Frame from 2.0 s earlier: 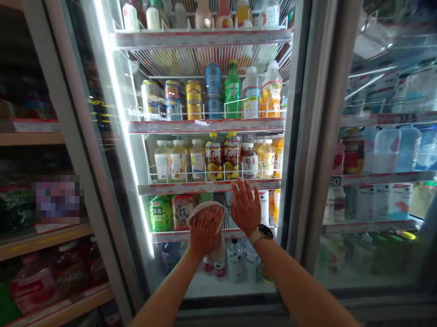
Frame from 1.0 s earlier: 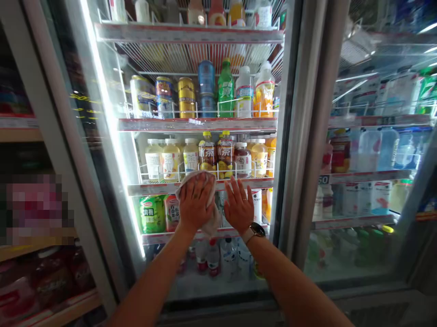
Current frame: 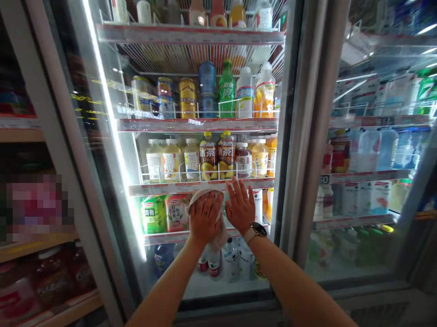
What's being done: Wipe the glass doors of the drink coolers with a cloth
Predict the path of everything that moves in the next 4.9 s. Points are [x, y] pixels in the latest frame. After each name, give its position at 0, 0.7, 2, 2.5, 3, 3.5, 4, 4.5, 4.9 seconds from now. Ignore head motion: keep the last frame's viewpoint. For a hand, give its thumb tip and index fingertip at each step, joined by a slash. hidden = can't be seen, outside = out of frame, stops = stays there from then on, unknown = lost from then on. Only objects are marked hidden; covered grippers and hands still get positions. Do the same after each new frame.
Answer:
white cleaning cloth: [209, 216] [206, 206] [210, 199] [208, 220] [206, 229] [205, 196] [210, 240] [208, 207] [207, 225]
left hand: [219, 214]/[220, 197] [216, 201]/[215, 183] [219, 198]/[219, 180] [218, 217]/[221, 200] [218, 226]/[221, 210] [217, 192]/[211, 173] [222, 235]/[224, 219] [220, 205]/[216, 186] [217, 223]/[220, 206]

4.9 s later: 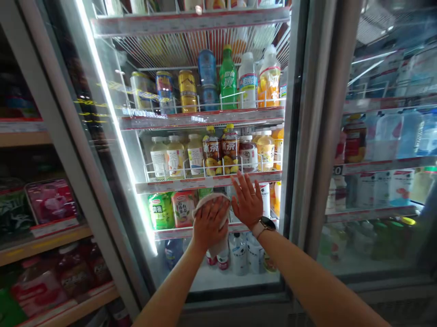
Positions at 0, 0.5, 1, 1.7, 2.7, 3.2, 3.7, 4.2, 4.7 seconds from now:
white cleaning cloth: [213, 220] [198, 235] [181, 199] [134, 200] [136, 207] [143, 239] [198, 186] [216, 202] [222, 229]
left hand: [224, 218]/[225, 201] [207, 232]/[209, 216] [193, 194]/[186, 174] [145, 194]/[126, 176] [146, 198]/[124, 183] [157, 230]/[140, 216] [212, 185]/[207, 166] [227, 200]/[226, 183] [231, 227]/[233, 215]
right hand: [234, 196]/[232, 177] [234, 196]/[233, 179] [235, 197]/[232, 180] [170, 208]/[156, 193] [168, 211]/[156, 195] [167, 211]/[156, 196] [234, 194]/[234, 172] [238, 203]/[240, 184] [239, 201]/[239, 183]

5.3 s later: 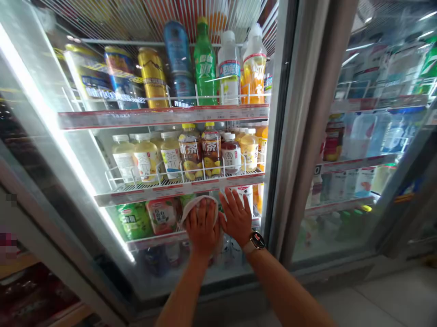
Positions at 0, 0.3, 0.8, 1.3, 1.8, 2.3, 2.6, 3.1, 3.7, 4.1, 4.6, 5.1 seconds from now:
white cleaning cloth: [202, 220] [200, 239] [202, 220] [199, 206] [204, 243] [204, 212] [206, 242] [217, 206] [218, 214] [213, 215] [210, 244] [208, 222]
left hand: [215, 217]/[212, 204] [211, 234]/[211, 222] [213, 219]/[209, 206] [214, 204]/[210, 187] [216, 242]/[217, 230] [215, 208]/[214, 194] [217, 237]/[218, 224] [223, 213]/[227, 194] [189, 221]/[179, 208] [189, 224]/[179, 210] [186, 227]/[178, 211] [187, 228]/[182, 210]
right hand: [220, 211]/[219, 194] [220, 211]/[220, 194] [220, 211]/[220, 194] [221, 212]/[220, 196] [221, 212]/[221, 196] [224, 212]/[221, 197] [224, 212]/[221, 197] [228, 240]/[225, 216] [203, 221]/[203, 203] [203, 223]/[198, 208] [203, 248]/[194, 241] [200, 232]/[196, 218]

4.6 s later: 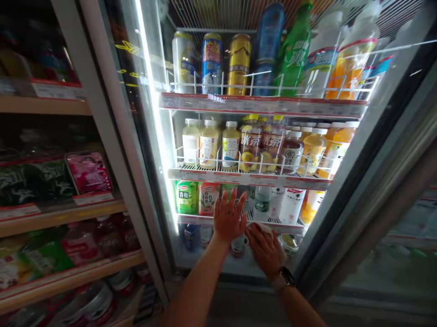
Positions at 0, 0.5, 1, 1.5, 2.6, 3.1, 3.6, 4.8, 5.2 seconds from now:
white cleaning cloth: [261, 236] [265, 214] [271, 195] [254, 218] [278, 196] [267, 206] [259, 234] [263, 195] [258, 237]
right hand: [252, 238]/[245, 228] [254, 222]/[254, 207] [256, 206]/[255, 190] [249, 227]/[246, 211] [259, 201]/[264, 183] [253, 213]/[247, 199] [252, 239]/[245, 227] [251, 203]/[249, 186] [251, 243]/[247, 229]

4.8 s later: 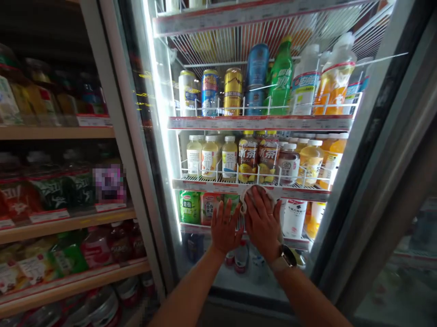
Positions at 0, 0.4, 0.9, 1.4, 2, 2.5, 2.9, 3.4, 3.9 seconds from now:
white cleaning cloth: [258, 203] [256, 246] [269, 208] [259, 219] [257, 239] [262, 214] [261, 237] [258, 229] [266, 207]
right hand: [247, 212]/[244, 195] [250, 253]/[245, 238] [253, 217]/[256, 199] [251, 227]/[248, 210] [250, 245]/[248, 228] [251, 223]/[250, 206] [252, 242]/[252, 227] [250, 238]/[248, 222] [253, 215]/[257, 198]

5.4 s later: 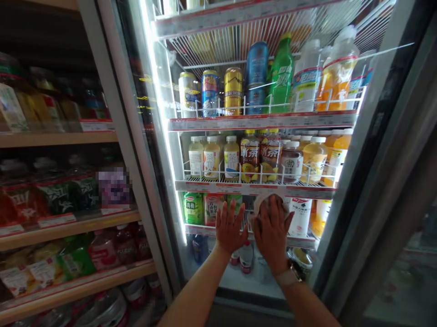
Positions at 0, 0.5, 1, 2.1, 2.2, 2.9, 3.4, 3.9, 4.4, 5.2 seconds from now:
white cleaning cloth: [270, 209] [266, 250] [264, 207] [213, 224] [209, 229] [204, 230] [201, 203] [204, 224] [201, 217] [212, 230]
left hand: [245, 224]/[242, 206] [245, 224]/[242, 207] [245, 225]/[242, 207] [184, 207]/[173, 193] stops
right hand: [256, 219]/[261, 201] [256, 255]/[256, 241] [251, 217]/[253, 199] [198, 227]/[188, 213] [198, 231]/[188, 217] [196, 229]/[185, 215] [190, 210]/[182, 194] [194, 227]/[186, 212] [191, 222]/[183, 208] [201, 232]/[194, 220]

